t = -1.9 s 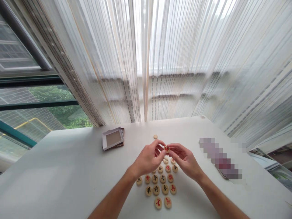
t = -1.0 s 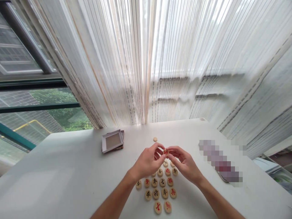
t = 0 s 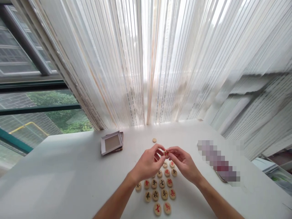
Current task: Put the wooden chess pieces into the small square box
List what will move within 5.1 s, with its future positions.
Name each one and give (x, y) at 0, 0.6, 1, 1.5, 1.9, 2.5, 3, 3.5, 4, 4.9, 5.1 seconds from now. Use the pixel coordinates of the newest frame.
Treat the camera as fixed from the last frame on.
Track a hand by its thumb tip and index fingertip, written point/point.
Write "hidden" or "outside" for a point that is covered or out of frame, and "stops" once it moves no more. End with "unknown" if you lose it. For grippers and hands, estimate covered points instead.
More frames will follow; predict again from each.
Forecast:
round wooden chess piece with red character: (166, 153) (166, 153) (167, 152) (161, 148) (160, 147) (163, 151) (165, 154) (164, 155) (171, 156) (177, 181) (177, 181)
left hand: (168, 157)/(167, 154) (168, 153)/(167, 154) (169, 155)/(168, 153) (163, 149)/(161, 149) (162, 148)/(160, 148) (165, 152)/(164, 153) (169, 156)/(169, 156) (167, 156)/(168, 157) (157, 150)/(158, 148) (154, 148)/(155, 147) (155, 148)/(156, 147)
right hand: (170, 154)/(166, 152) (169, 157)/(166, 153) (170, 156)/(169, 152) (173, 163)/(174, 163) (175, 168)/(182, 167) (173, 160)/(181, 164) (169, 160)/(166, 155) (166, 160)/(163, 155) (171, 156)/(172, 155) (176, 179)/(180, 183) (175, 179)/(179, 182)

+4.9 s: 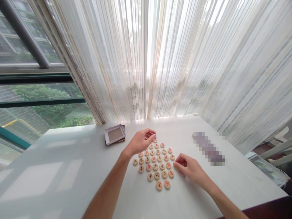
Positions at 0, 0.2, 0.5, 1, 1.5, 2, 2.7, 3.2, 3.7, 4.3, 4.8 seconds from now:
round wooden chess piece with red character: (155, 131) (155, 131) (155, 131) (155, 131) (154, 130) (168, 140) (164, 138) (160, 134) (160, 134) stops
left hand: (156, 135)/(157, 136) (157, 136)/(157, 136) (157, 136)/(157, 136) (155, 135)/(157, 135) (155, 133)/(156, 131) (169, 140)/(169, 142) (166, 137)/(165, 137) (162, 133)/(160, 133) stops
right hand: (174, 162)/(177, 165) (173, 162)/(177, 165) (174, 161)/(178, 166) (175, 148)/(178, 153) (174, 131)/(174, 136) (170, 144)/(168, 138) (171, 143)/(169, 143) (171, 148)/(172, 149) (173, 152)/(177, 153) (172, 148)/(177, 152) (174, 157)/(182, 156)

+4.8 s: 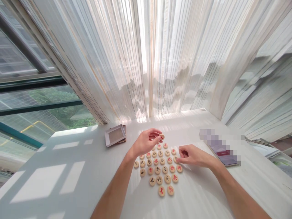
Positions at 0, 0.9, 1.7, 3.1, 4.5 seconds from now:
round wooden chess piece with red character: (162, 137) (163, 137) (169, 142) stops
left hand: (163, 137)/(163, 135) (163, 137)/(163, 135) (173, 144)/(170, 143) (172, 144)/(172, 142) (173, 141)/(173, 141)
right hand: (178, 160)/(187, 158) (178, 157)/(189, 158) (173, 147)/(172, 142) (175, 144)/(173, 141) (173, 146)/(171, 141)

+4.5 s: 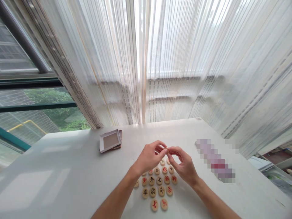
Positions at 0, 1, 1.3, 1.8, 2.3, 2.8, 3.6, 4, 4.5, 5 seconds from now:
round wooden chess piece with red character: (167, 150) (167, 149) (167, 150) (168, 147) (165, 148) (166, 150) (174, 150) (181, 169) (178, 169) (178, 169)
left hand: (168, 150)/(168, 149) (168, 150)/(170, 147) (169, 153)/(171, 149) (162, 149)/(164, 146) (170, 151)/(168, 151) (167, 154)/(167, 152) (161, 147)/(162, 146) (161, 149)/(162, 148) (159, 148)/(160, 146) (157, 147)/(158, 145)
right hand: (168, 155)/(167, 150) (170, 152)/(169, 148) (169, 152)/(169, 149) (171, 150)/(168, 145) (169, 157)/(165, 146) (168, 154)/(166, 151) (174, 149)/(172, 148) (180, 165)/(181, 168) (180, 164)/(181, 168) (179, 171)/(176, 168)

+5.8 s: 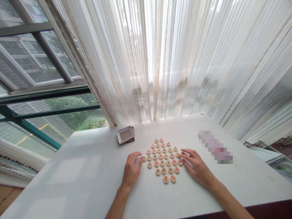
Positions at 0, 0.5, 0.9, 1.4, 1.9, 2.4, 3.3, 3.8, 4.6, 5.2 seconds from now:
small white square box: (125, 134) (125, 134) (125, 134) (125, 134) (125, 134) (125, 134) (127, 132) (167, 158) (150, 185) (145, 199)
left hand: (141, 157)/(142, 155) (144, 161)/(144, 156) (144, 160)/(144, 155) (143, 159)/(143, 154) (144, 161)/(145, 156) (146, 162)/(145, 155) (128, 138)/(129, 137) (163, 175)/(170, 172) (138, 176)/(136, 165) (135, 183)/(136, 176)
right hand: (184, 161)/(179, 156) (184, 160)/(180, 154) (182, 157)/(176, 149) (184, 157)/(178, 154) (185, 165)/(181, 162) (186, 165)/(181, 162) (197, 171)/(194, 168) (194, 163)/(187, 154) (176, 185)/(171, 173) (190, 169)/(188, 164)

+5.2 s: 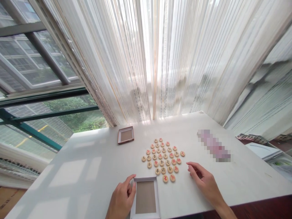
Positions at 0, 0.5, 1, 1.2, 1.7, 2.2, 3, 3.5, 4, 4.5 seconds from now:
small white square box: (146, 197) (146, 197) (146, 197) (146, 197) (146, 197) (146, 197) (145, 198) (145, 192) (143, 186) (155, 158)
left hand: (136, 183)/(136, 175) (135, 177)/(136, 176) (147, 175)/(148, 174) (144, 178)/(144, 179) (119, 152)/(131, 149) (139, 172)/(139, 172) (142, 178)/(144, 178) (138, 175)/(139, 173) (134, 171)/(137, 170) (146, 145)/(149, 145)
right hand: (190, 167)/(187, 162) (185, 162)/(181, 158) (176, 174)/(171, 171) (166, 172)/(165, 175) (178, 153)/(173, 156) (167, 169)/(166, 171) (165, 168)/(166, 171) (165, 168)/(166, 173) (167, 168)/(168, 171) (171, 153)/(169, 149)

